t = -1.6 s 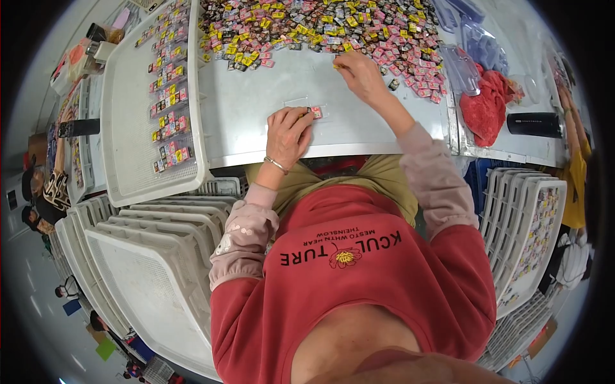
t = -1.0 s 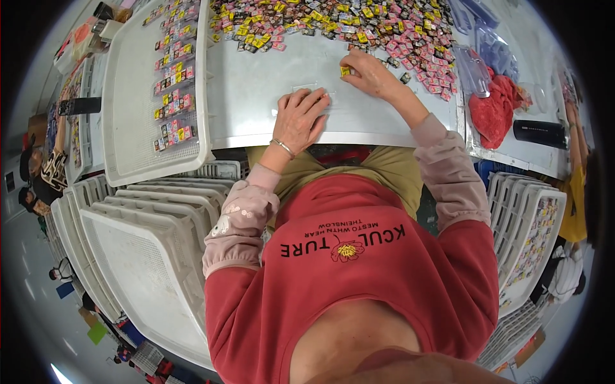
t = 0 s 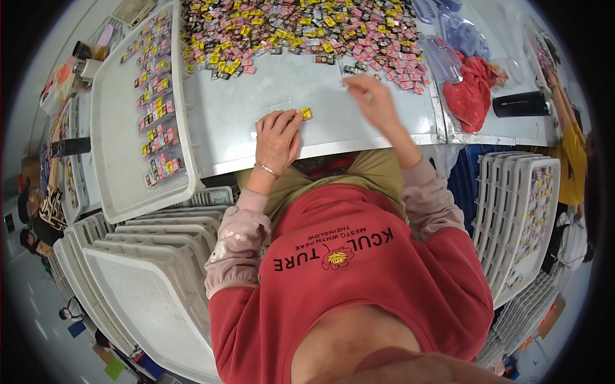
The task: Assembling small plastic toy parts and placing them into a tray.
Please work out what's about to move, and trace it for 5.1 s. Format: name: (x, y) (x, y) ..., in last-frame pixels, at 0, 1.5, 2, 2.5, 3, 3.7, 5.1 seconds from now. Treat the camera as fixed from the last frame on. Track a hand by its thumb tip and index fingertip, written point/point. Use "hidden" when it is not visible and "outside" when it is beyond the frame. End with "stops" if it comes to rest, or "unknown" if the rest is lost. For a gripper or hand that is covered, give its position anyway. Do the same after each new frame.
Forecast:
gray toy tile: hidden hidden (317, 43) (300, 65) (283, 104) (278, 106) (287, 93)
left hand: (296, 132)/(302, 114) (280, 134)/(272, 120) (280, 134)/(273, 121) (280, 130)/(274, 118) stops
right hand: (350, 93)/(342, 83) (278, 126)/(263, 112) (321, 45)/(318, 36) (308, 62)/(302, 57) (282, 97)/(280, 96) (282, 103)/(278, 99) (291, 96)/(283, 90)

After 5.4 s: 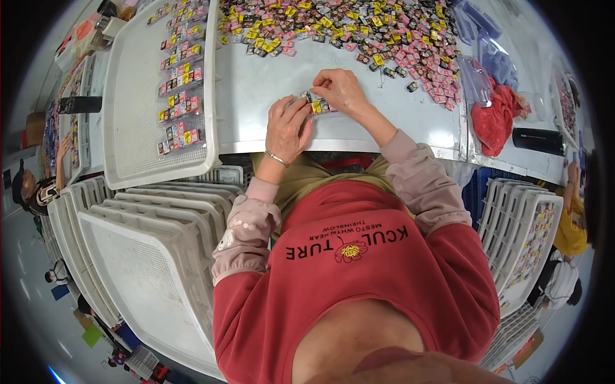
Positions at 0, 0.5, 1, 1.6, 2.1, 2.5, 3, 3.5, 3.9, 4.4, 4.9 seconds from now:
clear plastic blister tray: (314, 106) (314, 106) (314, 106) (314, 106) (314, 106) (314, 106) (314, 106) (314, 106) (314, 106) (314, 106) (303, 74)
yellow toy tile: (341, 103) (341, 103) (341, 103) (341, 103) (341, 103) (341, 103) (341, 103) (341, 103) (341, 103) (341, 103) (333, 72)
black toy tile: (305, 96) (305, 96) (305, 96) (305, 96) (305, 96) (305, 96) (305, 96) (305, 96) (305, 96) (305, 96) (293, 63)
gray toy tile: (312, 94) (314, 95) (314, 95) (314, 95) (314, 95) (314, 95) (314, 95) (314, 95) (314, 95) (314, 95) (303, 63)
pink toy tile: hidden hidden hidden (376, 58) (339, 64) (335, 72) (339, 68) (321, 90) (322, 95) (323, 92) (315, 61)
left hand: (309, 119)/(309, 106) (306, 121)/(309, 105) (291, 109)/(290, 96) (285, 108)/(285, 99) (289, 109)/(288, 99) (290, 109)/(290, 101) (292, 110)/(290, 101) (322, 121)/(320, 99) (322, 120)/(319, 101) (279, 109)/(273, 104) (263, 69)/(269, 68)
right hand: (314, 89)/(316, 85) (326, 82)/(326, 82) (395, 56)/(393, 48) (374, 62)/(371, 41) (338, 69)/(335, 56) (336, 74)/(333, 68) (342, 66)/(334, 61) (319, 88)/(320, 84) (326, 90)/(319, 87) (346, 85)/(340, 75) (334, 59)/(329, 60)

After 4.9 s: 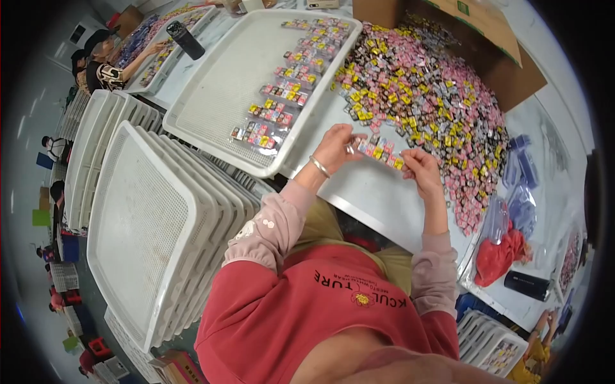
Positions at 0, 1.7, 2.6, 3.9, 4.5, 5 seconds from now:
clear plastic blister tray: hidden hidden (491, 206) (492, 215) (493, 214) (373, 183)
left hand: (350, 129)/(354, 131) (263, 7)/(260, 7) (389, 183)/(393, 182) (386, 191)/(392, 189) (385, 190)/(390, 190) (364, 181)/(371, 166)
right hand: (403, 153)/(399, 152) (335, 153)/(335, 150) (483, 215)/(491, 213) (492, 211)/(491, 214) (501, 214)/(500, 220) (371, 188)/(373, 189)

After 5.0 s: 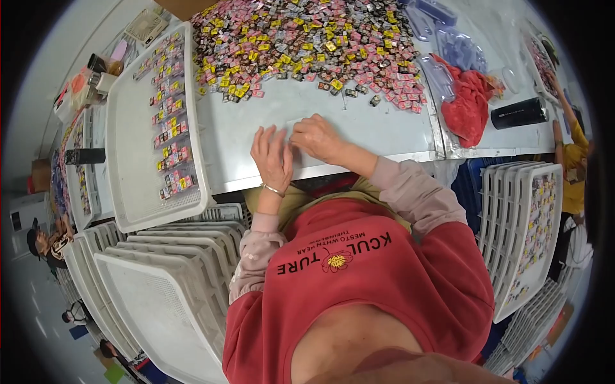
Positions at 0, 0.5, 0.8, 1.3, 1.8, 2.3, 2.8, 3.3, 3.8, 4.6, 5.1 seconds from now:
clear plastic blister tray: (291, 140) (300, 135) (300, 135) (300, 135) (284, 131) (304, 124) (295, 129) (278, 135) stops
dark brown toy tile: hidden (323, 85) (287, 124) (288, 125) (290, 128) (291, 130) (278, 134) (271, 141) stops
yellow toy tile: hidden hidden hidden hidden (337, 84) (337, 84) (337, 84) (340, 84) (282, 136) (268, 142) (268, 142)
left hand: (283, 144)/(277, 129) (275, 150)/(266, 137) (282, 148)/(278, 139) (288, 150)/(282, 143) (292, 140)/(282, 123) (287, 147)/(276, 125) (286, 151)/(287, 135) (284, 151)/(282, 135) (283, 150)/(281, 137) (265, 150)/(261, 136) (286, 153)/(286, 140)
right hand: (296, 144)/(298, 144) (330, 86)/(328, 84) (297, 119)/(293, 119) (293, 130)/(290, 123) (293, 130)/(290, 127) (310, 113)/(305, 110) (315, 122)/(311, 116) (338, 83)/(337, 74) (285, 129)/(288, 124) (280, 100)/(278, 89) (295, 132)/(294, 129)

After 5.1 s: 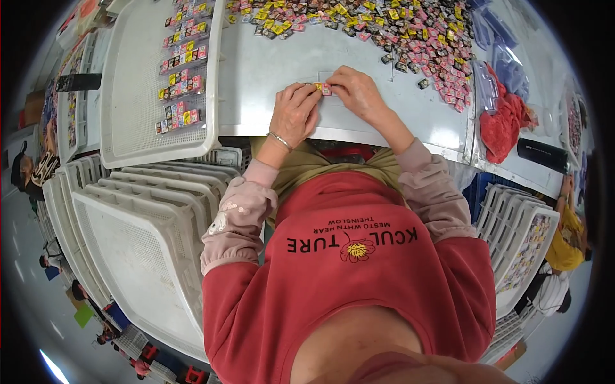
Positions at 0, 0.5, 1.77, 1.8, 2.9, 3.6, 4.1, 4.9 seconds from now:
yellow toy tile: (318, 86) (318, 86) (307, 90) (306, 90) (312, 85) (308, 86) stops
pink toy tile: (326, 89) (319, 89) hidden hidden (322, 86) (324, 86) (314, 85) (314, 85)
left hand: (315, 107)/(321, 92) (280, 95)/(283, 81) (313, 103)/(295, 71) (313, 103)/(294, 71) (312, 85)/(310, 81) (309, 104)/(314, 91) (305, 106)/(309, 87) (312, 105)/(312, 82)
right hand: (331, 87)/(330, 83) (372, 64)/(368, 58) (308, 91)/(306, 84) (308, 91)/(306, 84) (332, 79)/(328, 76) (330, 80)/(326, 78) (356, 77)/(352, 66) (361, 29)/(357, 15)

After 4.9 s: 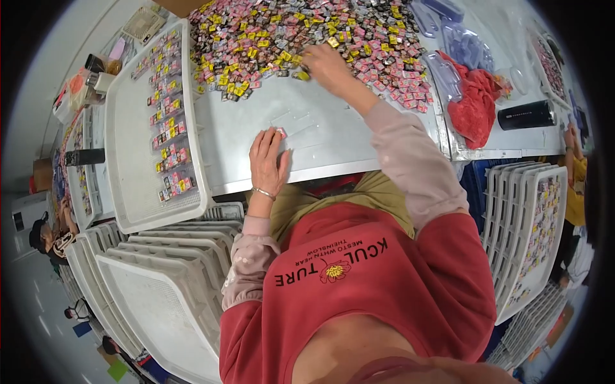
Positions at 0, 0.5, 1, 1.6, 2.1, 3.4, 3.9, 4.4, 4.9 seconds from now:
black toy tile: hidden (327, 88) (327, 87) (335, 107) (335, 102) hidden hidden hidden hidden
pink toy tile: hidden hidden hidden hidden hidden (295, 121) (324, 99) (325, 105) (335, 109)
left hand: (286, 153)/(280, 132) (285, 151)/(280, 133) (261, 148)/(255, 136) (260, 147)/(261, 139) (251, 149)/(246, 136) (264, 148)/(261, 137) (300, 112)/(297, 105) (328, 108)/(324, 103) (333, 117)/(329, 108)
right hand: (312, 67)/(304, 55) (343, 67)/(335, 60) (330, 90)/(322, 80) (336, 108)/(328, 97) (367, 74)/(363, 66) (299, 127)/(288, 114) (325, 109)/(321, 85) (326, 100)/(326, 94) (352, 100)/(346, 98)

